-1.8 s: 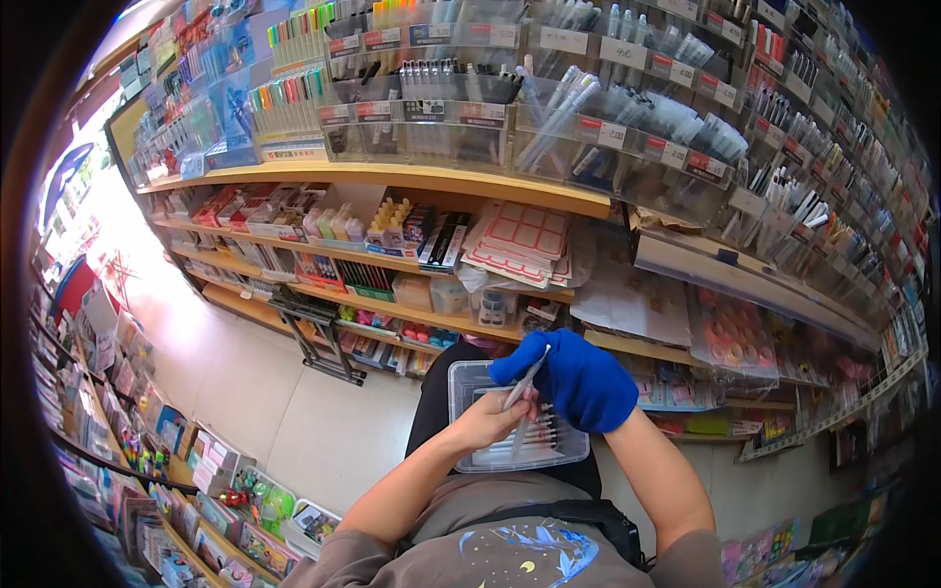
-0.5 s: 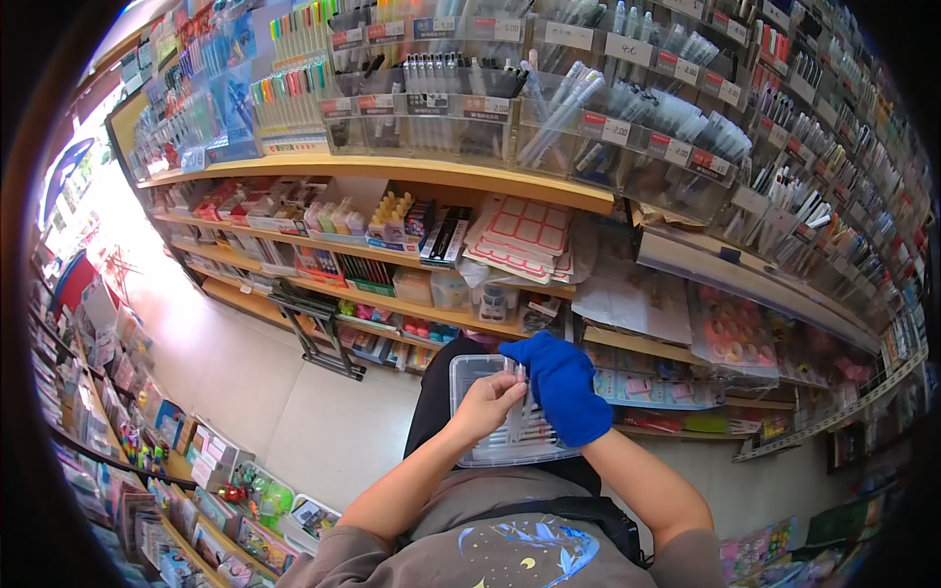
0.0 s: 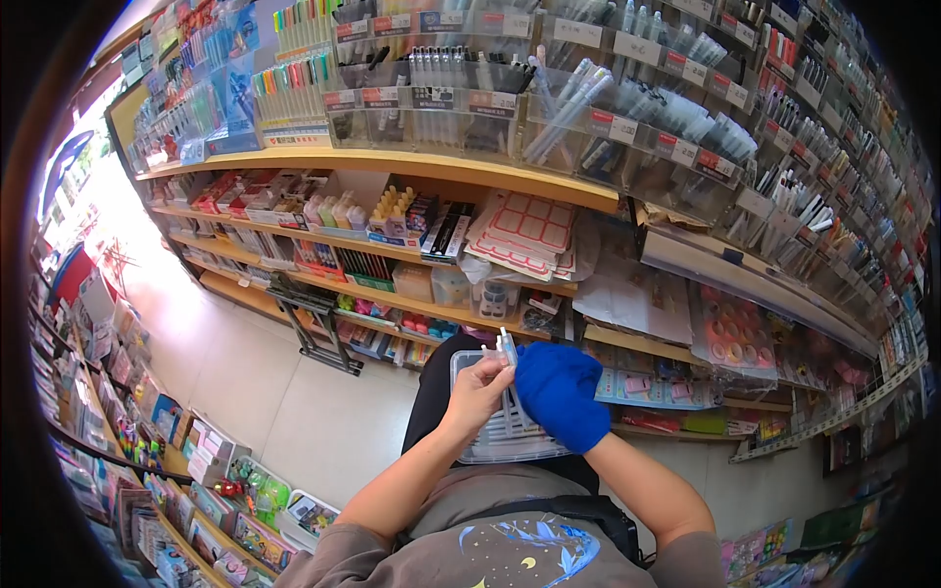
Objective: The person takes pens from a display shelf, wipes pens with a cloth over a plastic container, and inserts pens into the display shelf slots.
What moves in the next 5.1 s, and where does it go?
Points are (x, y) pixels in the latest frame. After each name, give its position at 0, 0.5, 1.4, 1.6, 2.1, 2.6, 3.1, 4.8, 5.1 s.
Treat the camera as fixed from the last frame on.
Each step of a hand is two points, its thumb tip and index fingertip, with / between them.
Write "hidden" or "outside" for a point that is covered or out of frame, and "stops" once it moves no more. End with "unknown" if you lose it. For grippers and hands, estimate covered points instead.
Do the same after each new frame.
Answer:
blue cloth: (560, 392) (564, 395) (547, 386) (549, 378) (560, 373) stops
small bunch of white pens: (506, 369) (496, 368) (452, 343) (460, 346) (500, 357) (526, 364) (535, 388) hidden hidden
left hand: (512, 365)/(518, 372) (499, 357)/(510, 356) (424, 319)/(431, 315) (433, 322)/(444, 320) (489, 333)/(494, 340) (501, 332)/(501, 305) (560, 342)/(564, 357) (546, 392)/(548, 387) unknown
right hand: (532, 371)/(533, 368) (540, 377)/(540, 374) (518, 400)/(521, 398) (525, 385)/(526, 371) (537, 374)/(535, 349) (520, 388)/(513, 391) (512, 392)/(512, 396) unknown

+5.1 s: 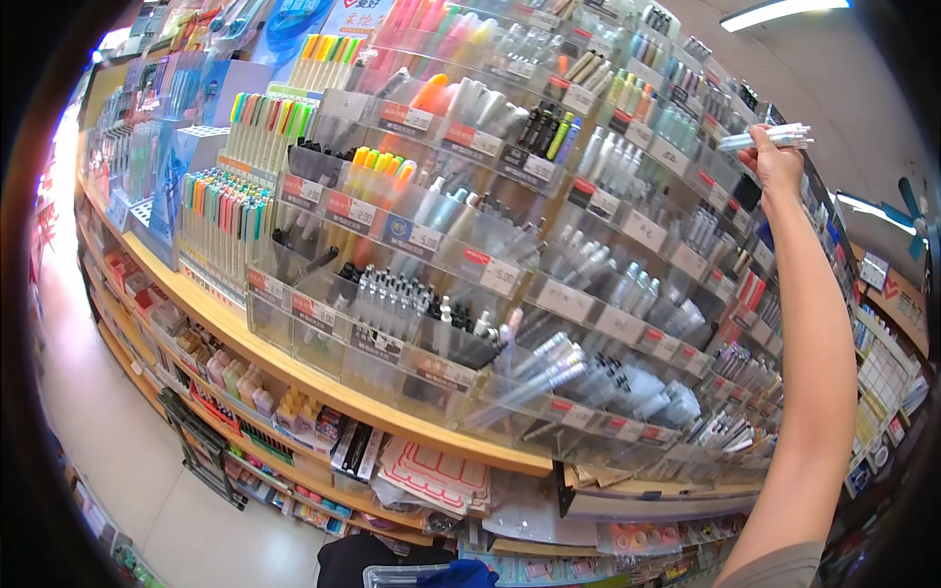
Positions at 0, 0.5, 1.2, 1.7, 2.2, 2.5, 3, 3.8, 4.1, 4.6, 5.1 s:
blue cloth: (463, 575) (463, 575) (463, 575) (463, 584) (474, 579) (471, 580) (483, 578) (525, 569) (527, 559) (471, 571) (483, 570)
bunch of white pens with gold labels: outside outside outside outside outside outside outside outside (424, 584) (428, 587) outside

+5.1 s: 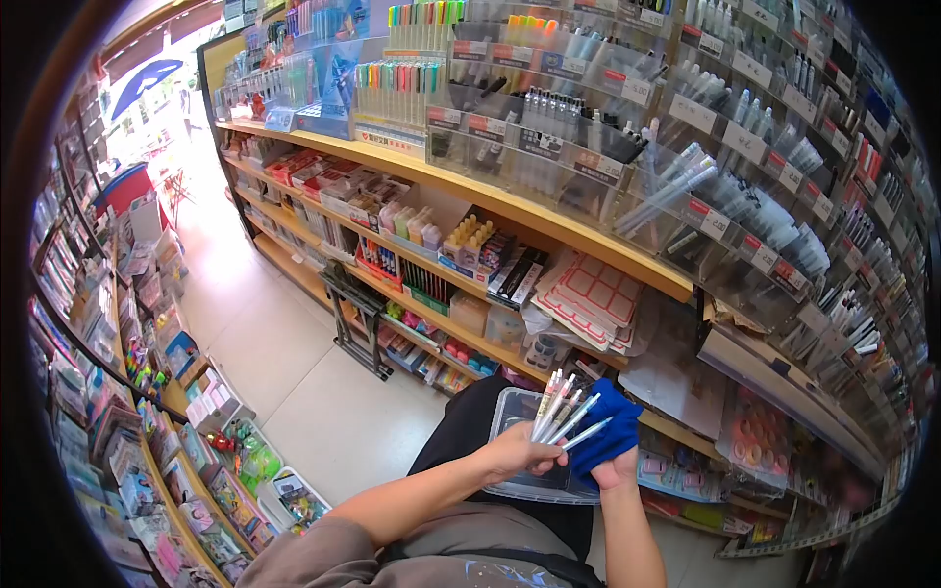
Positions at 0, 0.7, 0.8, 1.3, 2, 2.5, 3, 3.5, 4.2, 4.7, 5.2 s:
blue cloth: (604, 423) (599, 430) (601, 427) (609, 427) (621, 433) (604, 424) (602, 427) (597, 429) (615, 418) stops
bunch of white pens with gold labels: (557, 416) (543, 425) (547, 424) (551, 430) (565, 436) (551, 430) (560, 425) (575, 382) (557, 391) (560, 419) (554, 424)
left hand: (560, 450)/(562, 445) (557, 448)/(551, 452) (559, 451)/(553, 454) (556, 458)/(551, 456) (568, 466)/(562, 468) (555, 458)/(551, 456) (563, 452)/(562, 448) (583, 411)/(588, 404) (568, 422)/(570, 425) (565, 449)/(567, 455) (556, 452)/(559, 460)
right hand: (631, 403)/(607, 390) (607, 417)/(598, 407) (608, 417)/(599, 406) (632, 405)/(611, 398) (638, 417)/(626, 407) (602, 415)/(601, 405) (593, 420)/(585, 418) (587, 415)/(572, 401) (631, 401)/(613, 400) (624, 400)/(616, 414) (647, 399)/(625, 401)

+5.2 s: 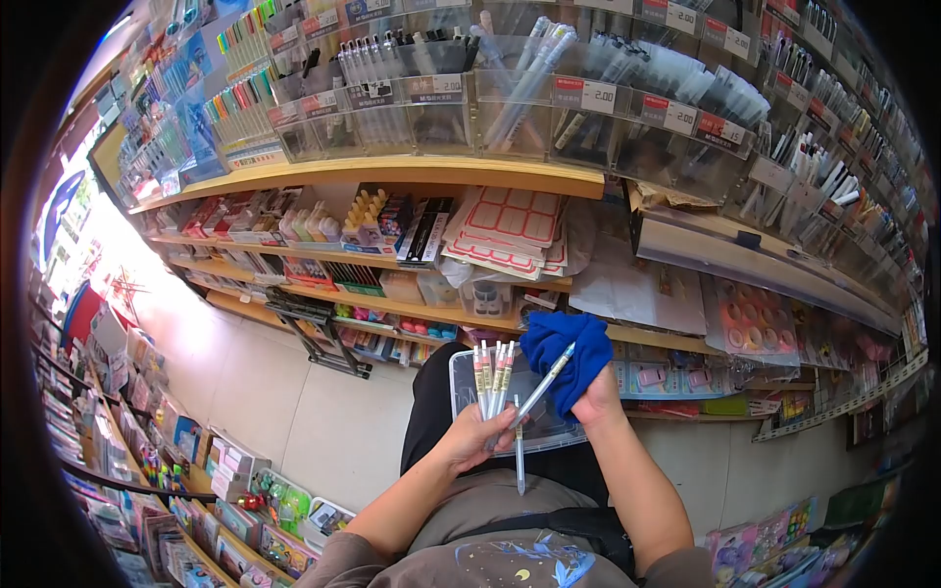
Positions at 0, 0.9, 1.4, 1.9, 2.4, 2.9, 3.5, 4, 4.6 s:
blue cloth: (568, 354) (563, 357) (559, 357) (562, 357) (559, 356) (549, 369) (550, 383) (547, 384) (568, 359)
bunch of white pens with gold labels: (494, 382) (461, 375) (461, 376) (461, 375) (466, 376) (502, 381) (465, 345) (450, 335) (528, 374)
left hand: (513, 410)/(522, 416) (488, 390)/(495, 398) (489, 391)/(496, 403) (489, 391)/(497, 402) (498, 398)/(503, 400) (527, 405)/(522, 412) (503, 360)/(505, 362) (481, 350)/(494, 346) (546, 402)/(541, 403)
right hand: (591, 323)/(567, 332) (588, 324)/(542, 318) (579, 323)/(537, 320) (587, 326)/(543, 320) (576, 328)/(549, 325) (530, 374)/(526, 362) (523, 375)/(510, 372) (516, 391)/(508, 390) (554, 354)/(556, 347)

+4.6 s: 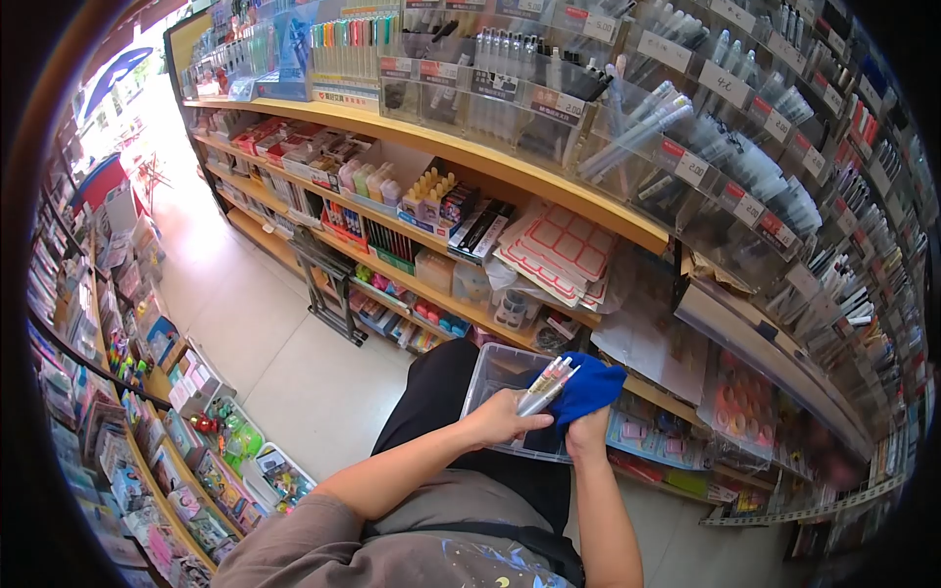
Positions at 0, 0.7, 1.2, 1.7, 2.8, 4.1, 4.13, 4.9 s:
blue cloth: (585, 387) (583, 390) (573, 394) (565, 399) (559, 402) (595, 381) (598, 380) (557, 406)
bunch of white pens with gold labels: (543, 390) (516, 375) (498, 318) (522, 324) (527, 352) (539, 388) (542, 388) (508, 335)
left hand: (552, 420)/(544, 420) (527, 401)/(525, 414) (518, 331)/(528, 350) (528, 322)/(540, 341) (539, 373)/(550, 383) (544, 415)/(534, 424) (545, 415)/(535, 424) (528, 356)/(533, 363)
right hand: (575, 378)/(578, 373) (601, 373)/(591, 380) (565, 379)/(555, 383) (536, 408)/(528, 383) (545, 392)/(542, 385) (628, 356)/(603, 358) (628, 356)/(604, 359) (533, 390)/(522, 386)

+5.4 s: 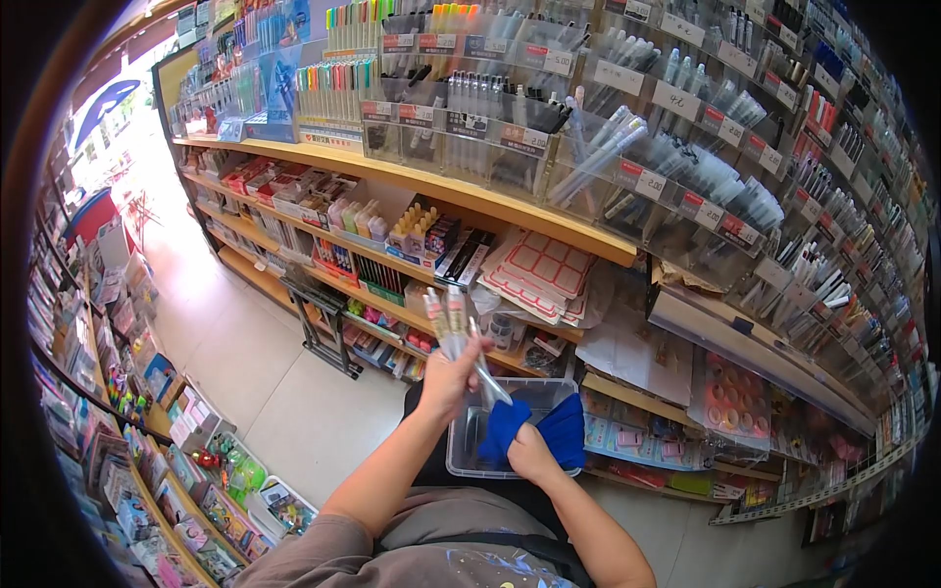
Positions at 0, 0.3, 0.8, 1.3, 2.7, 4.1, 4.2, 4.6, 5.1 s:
blue cloth: (540, 432) (550, 397) (563, 386) (563, 391) (547, 406) (577, 389) (575, 390) (557, 395) (554, 405)
bunch of white pens with gold labels: (454, 331) (488, 358) (514, 388) (511, 389) (451, 325) (521, 395) (519, 393) (519, 387) (495, 360)
left hand: (476, 337)/(487, 343) (508, 378)/(513, 383) (527, 411)/(529, 418) (525, 412)/(520, 413) (473, 335)/(480, 345) (538, 412)/(534, 425) (538, 410)/(534, 422) (538, 403)/(532, 417) (516, 367)/(522, 382)
right hand: (497, 428)/(493, 425) (560, 383)/(551, 379) (583, 366)/(561, 365) (587, 367)/(567, 377) (545, 390)/(536, 394) (604, 368)/(580, 372) (602, 368)/(577, 371) (551, 386)/(542, 382) (529, 399)/(519, 397)

